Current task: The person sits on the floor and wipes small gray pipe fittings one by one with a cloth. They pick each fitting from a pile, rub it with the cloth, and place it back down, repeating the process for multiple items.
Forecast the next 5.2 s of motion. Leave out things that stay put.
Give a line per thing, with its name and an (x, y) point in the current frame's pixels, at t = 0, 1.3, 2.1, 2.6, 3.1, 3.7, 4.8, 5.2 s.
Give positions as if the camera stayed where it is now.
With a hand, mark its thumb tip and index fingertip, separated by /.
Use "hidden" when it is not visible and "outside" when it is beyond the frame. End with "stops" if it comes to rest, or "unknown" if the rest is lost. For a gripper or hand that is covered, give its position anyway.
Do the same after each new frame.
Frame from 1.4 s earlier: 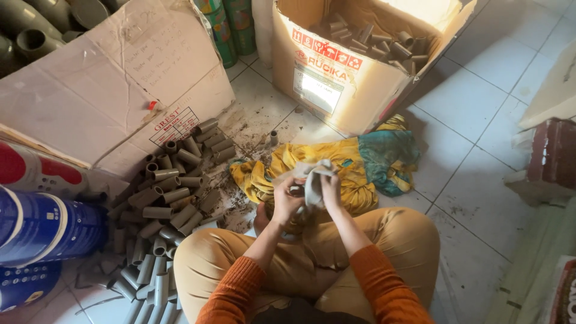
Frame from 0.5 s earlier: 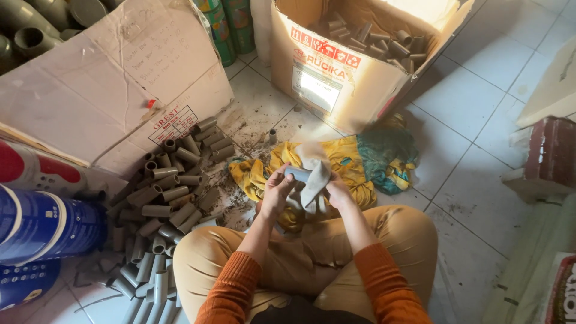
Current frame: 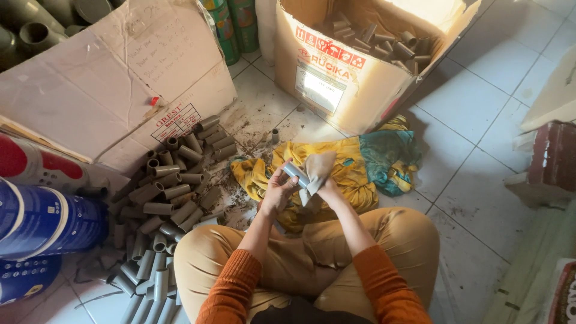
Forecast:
short gray pipe fitting: (296, 175) (301, 171) (297, 184) (293, 181) (293, 179) (299, 177) (284, 172) (291, 173)
beige wiping cloth: (318, 173) (319, 169) (313, 174) (312, 179) (311, 175) (314, 177) (300, 187) (308, 177)
left hand: (299, 176)/(291, 157) (311, 177)/(307, 165) (307, 180)/(311, 180) (309, 189)/(297, 176) (305, 184)/(301, 172) (307, 183)/(300, 171) (279, 166)/(276, 156) (291, 171)/(287, 166)
right hand: (307, 185)/(311, 179) (314, 178)/(311, 179) (317, 176)/(315, 172) (301, 174)/(303, 164) (313, 169)/(315, 166) (318, 167)/(312, 178) (299, 193)/(301, 180) (303, 174)/(310, 170)

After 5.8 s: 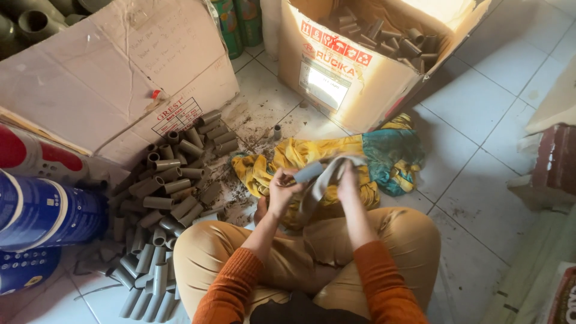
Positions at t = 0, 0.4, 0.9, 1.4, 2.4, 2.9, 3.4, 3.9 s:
short gray pipe fitting: (308, 172) (299, 170) (290, 179) (295, 168) hidden hidden hidden hidden
short gray pipe fitting: hidden hidden hidden hidden hidden (221, 164) (246, 177) (251, 171)
beige wiping cloth: (326, 180) (313, 174) (302, 175) (316, 184) stops
left hand: (308, 184)/(295, 173) (305, 178)/(293, 163) (300, 176)/(297, 171) (285, 166)/(278, 163) (214, 177)/(217, 176) (225, 171)/(222, 169) (248, 183)/(245, 184) (242, 172)/(241, 179)
right hand: (346, 152)/(344, 155) (319, 168)/(317, 180) (304, 185)/(305, 170) (312, 174)/(317, 159) (321, 174)/(319, 166) (275, 179)/(276, 175) (264, 181)/(262, 177) (273, 174)/(272, 168)

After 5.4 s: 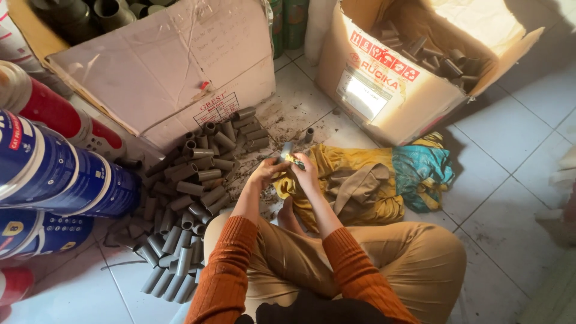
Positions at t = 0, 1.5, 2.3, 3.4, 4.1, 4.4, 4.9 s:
short gray pipe fitting: (285, 152) (265, 152) (304, 177) (346, 189) (332, 179) (329, 189) (324, 185)
beige wiping cloth: (358, 187) (358, 187) (350, 194) (356, 193) (373, 183) (347, 181) (359, 171)
left hand: (292, 164)/(289, 162) (275, 160)/(267, 147) (303, 184)/(304, 172) (350, 199)/(354, 185) (330, 171)/(330, 161) (329, 176)/(330, 186) (330, 178)/(328, 177)
right hand: (290, 163)/(292, 154) (299, 183)/(304, 184) (360, 177)/(360, 178) (351, 175)/(348, 184) (379, 162)/(369, 161) (334, 181)/(339, 178) (333, 190)/(338, 188)

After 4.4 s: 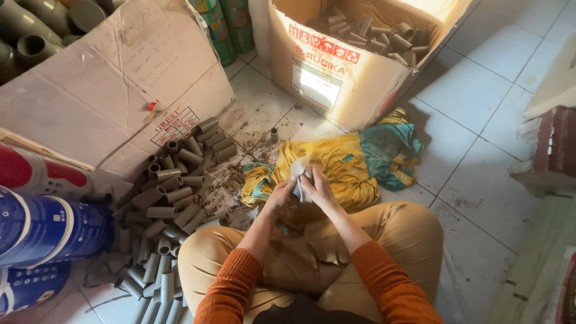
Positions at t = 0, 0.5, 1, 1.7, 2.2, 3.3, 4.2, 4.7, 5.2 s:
short gray pipe fitting: (298, 187) (292, 184) (309, 183) (286, 183) (293, 170) (284, 173) stops
beige wiping cloth: (303, 177) (304, 168) (314, 191) (296, 180) (319, 178) (300, 188) (299, 181) (299, 186) (298, 188)
left hand: (295, 174)/(299, 183) (296, 176)/(295, 174) (312, 190)/(313, 175) (294, 179)/(290, 178) (294, 173)/(288, 161) (286, 167)/(280, 164) (276, 164)/(272, 161) (288, 171)/(281, 161) (276, 168)/(273, 169)
right hand: (300, 178)/(305, 174) (296, 188)/(301, 185) (310, 168)/(309, 176) (297, 181)/(292, 169) (331, 156)/(332, 162) (303, 191)/(302, 187) (292, 193)/(303, 199) (299, 192)/(300, 189) (308, 185)/(303, 183)

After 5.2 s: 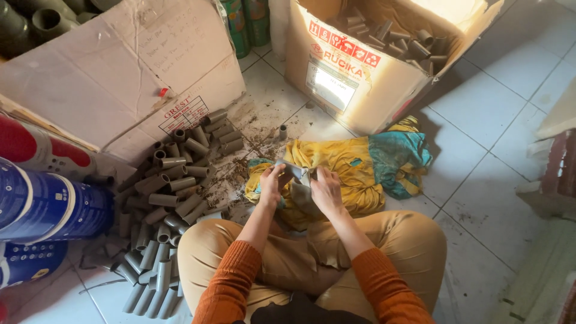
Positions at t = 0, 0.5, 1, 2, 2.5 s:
short gray pipe fitting: (291, 169) (293, 177) (302, 179) (319, 175) (309, 178)
beige wiping cloth: (306, 186) (308, 178) (316, 183) (325, 180) (311, 184)
left hand: (284, 164)/(281, 165) (305, 177)/(299, 172) (312, 184)/(305, 175) (307, 173)/(302, 166) (307, 177)/(304, 179)
right hand: (315, 184)/(310, 182) (312, 174)/(311, 169) (317, 167)/(318, 168) (329, 159)/(329, 162) (315, 166)/(319, 162)

